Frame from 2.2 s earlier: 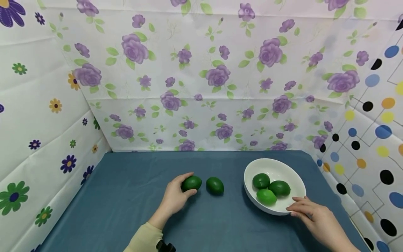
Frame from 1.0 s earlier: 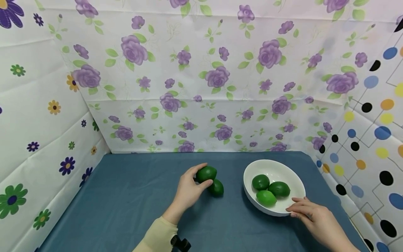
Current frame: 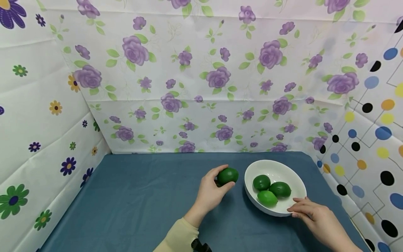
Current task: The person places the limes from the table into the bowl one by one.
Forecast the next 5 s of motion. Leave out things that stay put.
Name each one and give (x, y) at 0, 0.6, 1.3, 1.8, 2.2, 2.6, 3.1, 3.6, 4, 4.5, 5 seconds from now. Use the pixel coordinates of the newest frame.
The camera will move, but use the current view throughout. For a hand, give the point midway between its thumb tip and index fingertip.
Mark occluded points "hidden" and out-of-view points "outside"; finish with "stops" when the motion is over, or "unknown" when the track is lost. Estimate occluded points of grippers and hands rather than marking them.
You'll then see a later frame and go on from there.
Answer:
dark green lime: (228, 176) (239, 179) (259, 187) (272, 193) (273, 182) (276, 176) (276, 173) (275, 180) stops
left hand: (229, 172) (240, 175) (260, 182) (273, 189) (272, 179) (274, 174) (274, 171) (274, 174) (270, 173) (269, 173) (267, 170)

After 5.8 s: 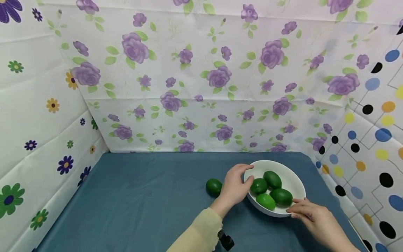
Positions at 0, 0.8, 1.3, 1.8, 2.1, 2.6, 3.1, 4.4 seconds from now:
left hand: (250, 169) (228, 173) (221, 174) (219, 178) (219, 179) (218, 181) stops

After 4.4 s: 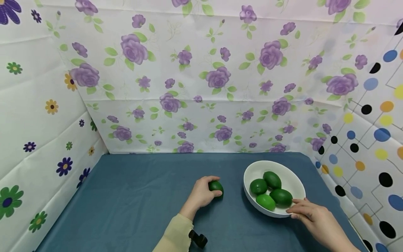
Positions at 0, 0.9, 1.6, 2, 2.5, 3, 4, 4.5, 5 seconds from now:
dark green lime: (215, 188) (219, 184) (226, 180) (229, 179) (233, 180) (240, 180) (256, 185) (264, 186) (267, 184)
left hand: (218, 183) (222, 178) (227, 173) (230, 172) (234, 172) (240, 173) (258, 180) (266, 181) (269, 181)

